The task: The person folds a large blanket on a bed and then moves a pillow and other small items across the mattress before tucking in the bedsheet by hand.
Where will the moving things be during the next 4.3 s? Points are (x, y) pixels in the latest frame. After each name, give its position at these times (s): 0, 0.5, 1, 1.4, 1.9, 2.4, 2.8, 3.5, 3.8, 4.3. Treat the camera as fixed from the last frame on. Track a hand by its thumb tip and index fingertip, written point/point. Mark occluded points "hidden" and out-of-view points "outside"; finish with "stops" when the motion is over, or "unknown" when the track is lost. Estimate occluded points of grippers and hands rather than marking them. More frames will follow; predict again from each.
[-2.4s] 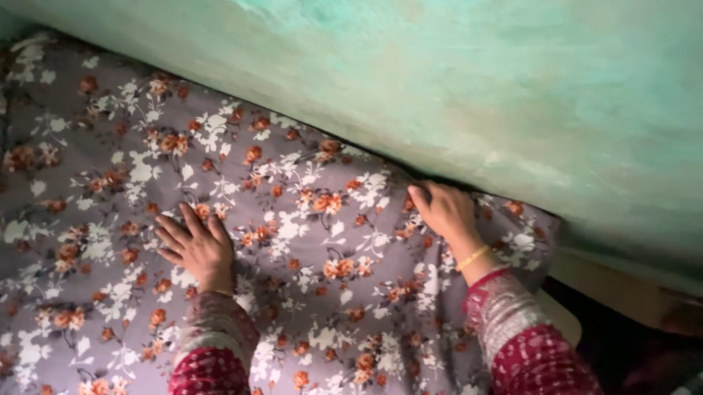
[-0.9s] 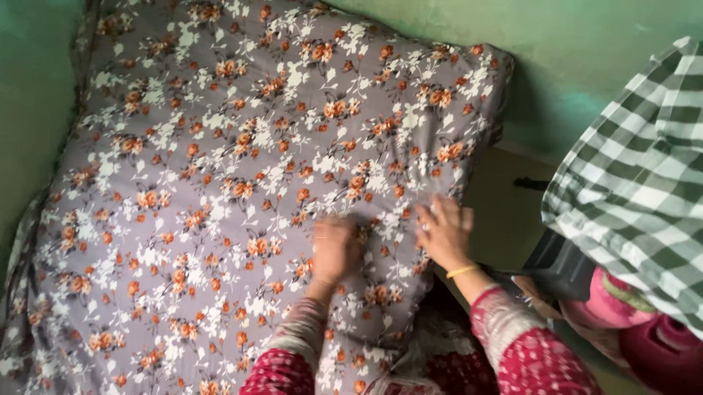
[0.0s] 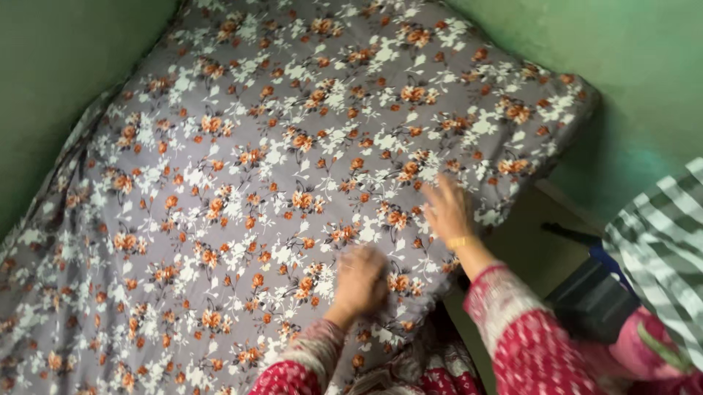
left hand: (381, 284)/(383, 261) (310, 232)/(295, 213) (244, 335)/(218, 343) (285, 253)/(258, 248) (328, 157)/(308, 139) (436, 51)/(427, 23) (451, 24)/(441, 13) (246, 53)/(215, 43) (315, 125)/(306, 103) (290, 211)/(267, 194)
right hand: (422, 212)/(420, 199) (336, 320)/(328, 312) (318, 178)/(330, 166) (315, 231)/(308, 220) (426, 116)/(432, 91) (418, 107)/(428, 82) (420, 108)/(425, 82) (429, 114)/(432, 87) (428, 106)/(431, 81) (425, 97)/(429, 77)

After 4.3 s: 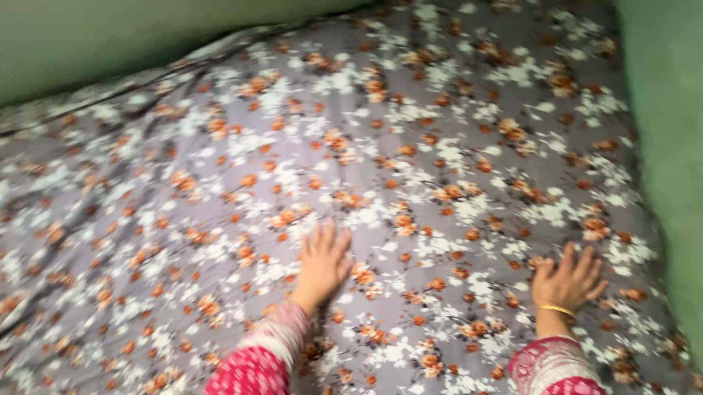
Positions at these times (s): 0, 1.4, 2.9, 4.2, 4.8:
grey floral bedsheet: (341, 214) (204, 235) (210, 239) (204, 248) (205, 251)
left hand: (348, 255)/(342, 225) (124, 145)/(122, 133) (93, 185)/(75, 158) (88, 178)/(78, 152) (116, 213)/(120, 197)
right hand: (548, 261)/(569, 247) (299, 191)/(314, 167) (301, 194)/(317, 169) (303, 191)/(319, 167) (305, 188)/(321, 165)

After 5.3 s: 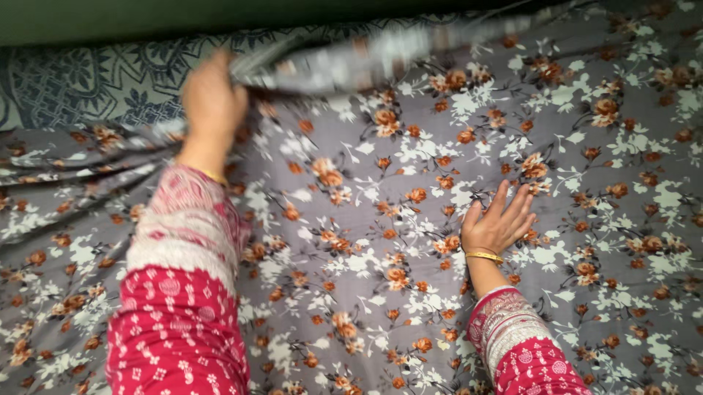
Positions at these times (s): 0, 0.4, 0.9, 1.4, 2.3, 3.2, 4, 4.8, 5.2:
grey floral bedsheet: (373, 225) (377, 213) (380, 217) (372, 212) (325, 214) hidden (277, 232) stops
left hand: (239, 85)/(241, 61) (223, 50)/(200, 18) (393, 69)/(378, 33) (290, 117)/(272, 90) (177, 71)/(152, 45) unknown
right hand: (477, 204)/(507, 181) (477, 202)/(507, 179) (480, 203)/(510, 181) (482, 196)/(512, 172) (368, 99)/(395, 63) (373, 103)/(397, 67) (376, 101)/(398, 67) (361, 119)/(386, 91) (200, 177)/(209, 142)

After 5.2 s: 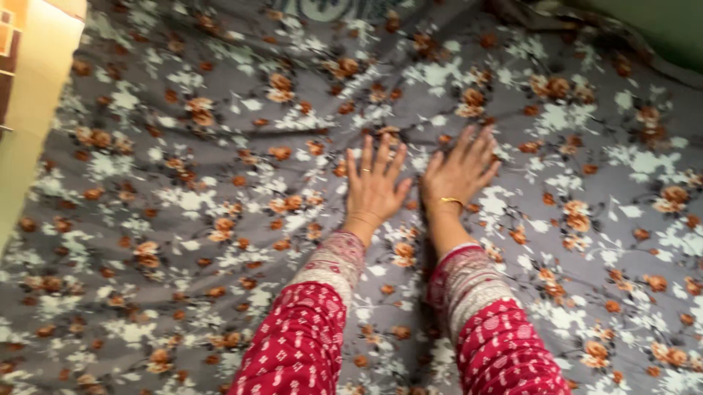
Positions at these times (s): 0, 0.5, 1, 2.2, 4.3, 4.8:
grey floral bedsheet: (384, 208) (384, 208) (350, 203) (385, 174) hidden (387, 161)
left hand: (409, 178)/(403, 142) (301, 75)/(292, 24) (292, 120)/(295, 95) outside unknown
right hand: (435, 153)/(472, 126) (442, 153)/(471, 125) (449, 159)/(479, 131) (477, 168)/(511, 142) (509, 186)/(542, 163) (521, 192)/(556, 167)

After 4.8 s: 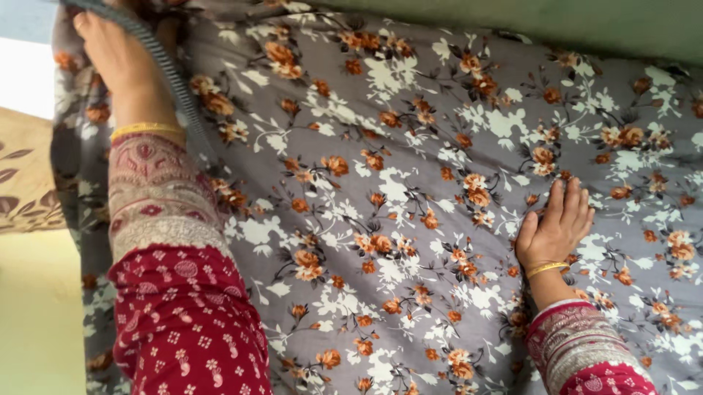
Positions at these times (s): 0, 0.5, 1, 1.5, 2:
grey floral bedsheet: (390, 214) (392, 226) (393, 241) (415, 251) (423, 254)
right hand: (534, 211)/(560, 180) (536, 215)/(562, 184) (530, 227)/(554, 195) (531, 227)/(555, 194) (549, 235)/(576, 205)

